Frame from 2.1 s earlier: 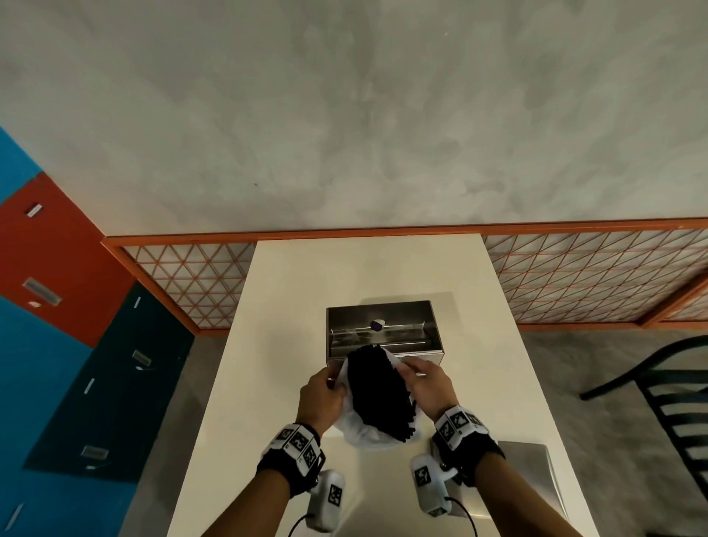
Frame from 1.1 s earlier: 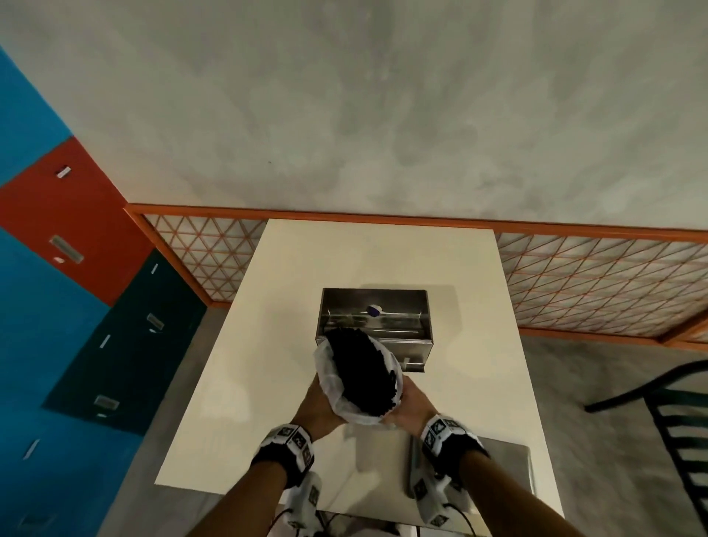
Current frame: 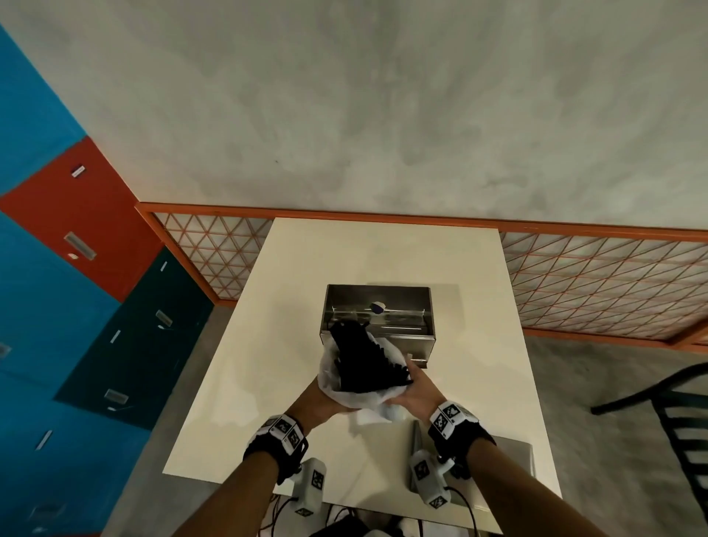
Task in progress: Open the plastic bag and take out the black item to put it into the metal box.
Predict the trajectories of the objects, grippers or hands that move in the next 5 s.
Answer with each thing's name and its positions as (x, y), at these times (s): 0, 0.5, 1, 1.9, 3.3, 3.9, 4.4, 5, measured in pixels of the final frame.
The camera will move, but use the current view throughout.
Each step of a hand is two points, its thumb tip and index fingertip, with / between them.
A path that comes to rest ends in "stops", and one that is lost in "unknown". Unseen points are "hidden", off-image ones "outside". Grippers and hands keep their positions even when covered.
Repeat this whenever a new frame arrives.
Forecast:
translucent white plastic bag: (362, 390) (357, 384) (357, 384) (352, 387) hidden (362, 392) (373, 351) (394, 294)
bundle of black straws: (364, 360) (365, 356) (368, 357) (357, 355) hidden (375, 369) (355, 321) (367, 283)
left hand: (360, 408)/(350, 379) (336, 393)/(340, 378) (332, 387)/(333, 367) (325, 387)/(330, 370) unknown
right hand: (374, 398)/(384, 357) (375, 403)/(398, 365) (414, 369)/(407, 364) (361, 317)/(363, 302) unknown

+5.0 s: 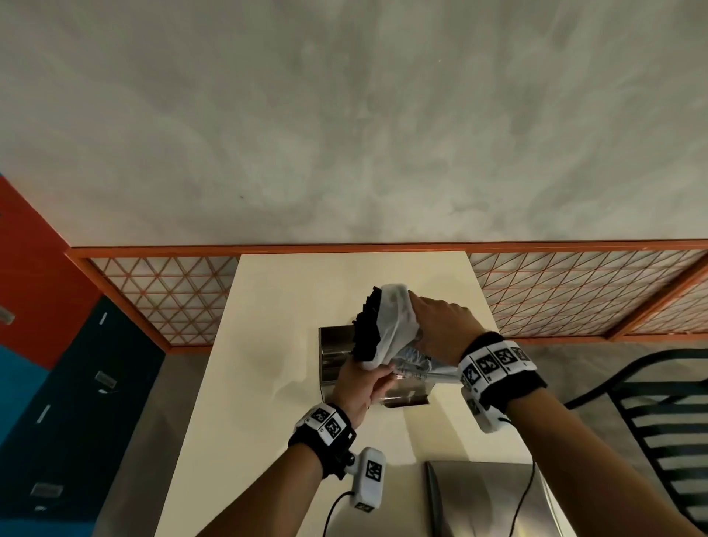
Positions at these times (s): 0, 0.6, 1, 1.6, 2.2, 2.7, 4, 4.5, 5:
translucent white plastic bag: (403, 335) (389, 344) (383, 344) (376, 349) (376, 348) (382, 343) (385, 332) (382, 330) (388, 334)
bundle of black straws: (372, 327) (361, 338) (357, 346) (351, 352) (350, 351) (364, 351) (381, 347) stops
left hand: (396, 369)/(392, 362) (342, 335)/(356, 337) (342, 316)/(361, 327) (360, 327)/(369, 332) (354, 330)/(372, 336) (355, 327)/(360, 337) (359, 325)/(361, 316) unknown
right hand: (403, 333)/(402, 295) (395, 333)/(385, 299) (392, 343)/(380, 309) (382, 352)/(375, 327) (381, 365)/(370, 326) (382, 329)/(380, 311) (399, 313)/(410, 294) (393, 307)/(392, 290) (408, 318)/(410, 289)

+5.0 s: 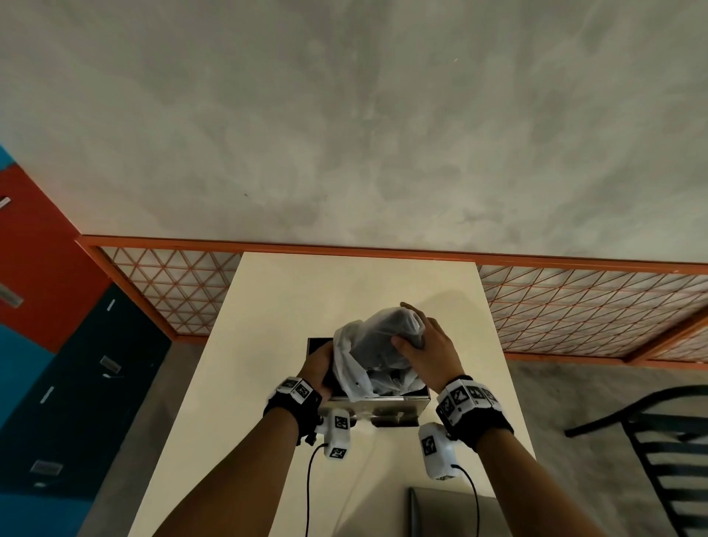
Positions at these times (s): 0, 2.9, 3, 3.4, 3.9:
translucent white plastic bag: (376, 353) (356, 343) (359, 343) (369, 343) (387, 354)
bundle of black straws: (372, 365) (353, 360) (356, 362) (349, 369) (348, 370)
right hand: (398, 338)/(404, 307) (375, 304)/(368, 304) (380, 301)/(373, 303) (394, 295)/(389, 285) (394, 336)/(417, 328)

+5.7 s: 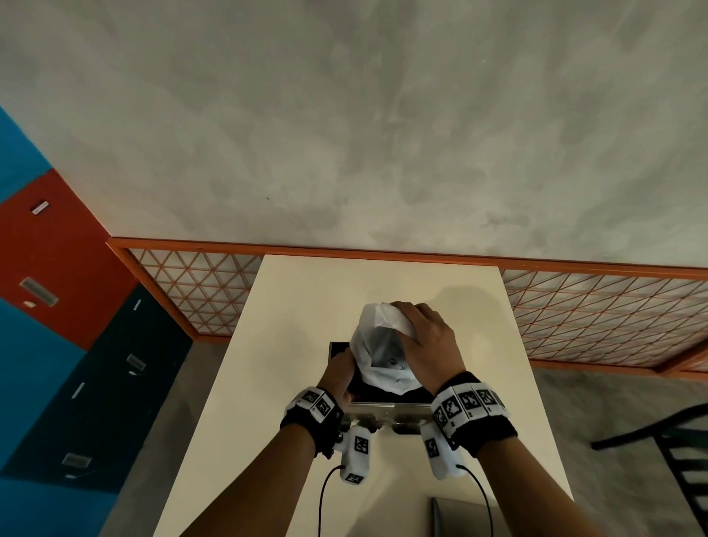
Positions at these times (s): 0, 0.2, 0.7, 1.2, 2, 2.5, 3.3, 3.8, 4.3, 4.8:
translucent white plastic bag: (384, 348) (387, 348) (384, 348) (389, 354) (384, 357) (379, 356) (368, 363) (369, 352) (363, 360) (375, 351)
left hand: (364, 351)/(370, 354) (362, 350)/(368, 355) (365, 360)/(363, 366) (362, 363)/(363, 365) (393, 401)/(368, 344) (384, 378)/(363, 340) (384, 365)/(378, 352) (378, 370)/(370, 357) (369, 381)/(350, 367) (365, 361)/(359, 326)
right hand: (405, 334)/(390, 307) (407, 334)/(392, 308) (405, 336)/(388, 306) (407, 338)/(394, 316) (386, 380)/(397, 327) (383, 383)/(390, 328) (377, 373)/(375, 335) (383, 360)/(382, 326) (371, 374)/(368, 334) (387, 340)/(387, 325)

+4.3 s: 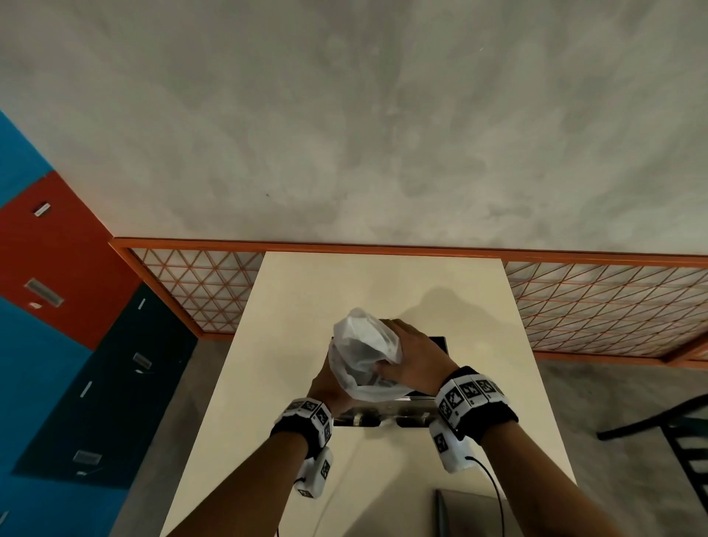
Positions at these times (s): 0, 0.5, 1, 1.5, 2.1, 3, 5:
translucent white plastic bag: (365, 354) (377, 345) (370, 345) (380, 348) (388, 348) (410, 324) (302, 387)
bundle of black straws: (382, 374) (380, 364) (378, 367) (378, 372) (380, 373) (386, 369) (413, 354)
left hand: (372, 375)/(353, 362) (366, 355)/(360, 320) (391, 398)/(362, 341) (389, 400)/(368, 334) (389, 399)/(368, 332) (389, 397)/(363, 335) (278, 379)/(278, 391)
right hand: (372, 368)/(369, 328) (388, 334)/(388, 319) (383, 335)/(379, 323) (392, 372)/(396, 330) (412, 353)/(403, 338) (418, 322)/(423, 339) (332, 371)/(332, 374)

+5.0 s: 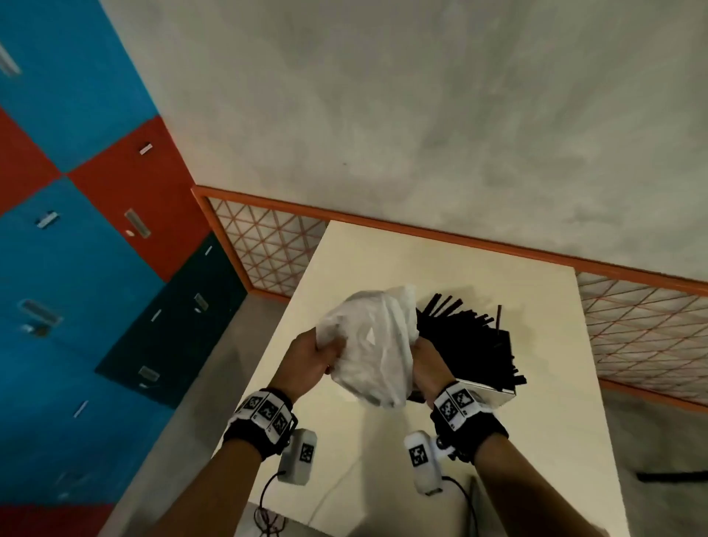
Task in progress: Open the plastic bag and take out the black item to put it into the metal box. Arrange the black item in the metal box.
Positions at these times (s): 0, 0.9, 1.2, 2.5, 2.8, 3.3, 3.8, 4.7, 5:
translucent white plastic bag: (371, 345) (309, 421) (309, 423) (361, 363) stops
bundle of black straws: (468, 345) (468, 345) (468, 345) (456, 356) (452, 357) (455, 356) (443, 354) (442, 346) (441, 347)
single black straw: (498, 320) (498, 320) (498, 320) (495, 315) (498, 309) (522, 299) (458, 326) hidden hidden
left hand: (347, 335)/(343, 346) (275, 428)/(275, 426) (277, 432)/(272, 416) (458, 381)/(447, 313) (455, 380)/(455, 331) (456, 382)/(452, 336) (457, 380)/(446, 327) (458, 362)/(443, 315) (454, 344)/(445, 317)
right hand: (395, 339)/(392, 343) (351, 400)/(347, 381) (336, 405)/(348, 378) (495, 317)/(499, 317) (492, 309)/(493, 319) (553, 280)/(552, 267) (465, 321)/(461, 328) (458, 321)/(466, 308) (459, 320)/(469, 301)

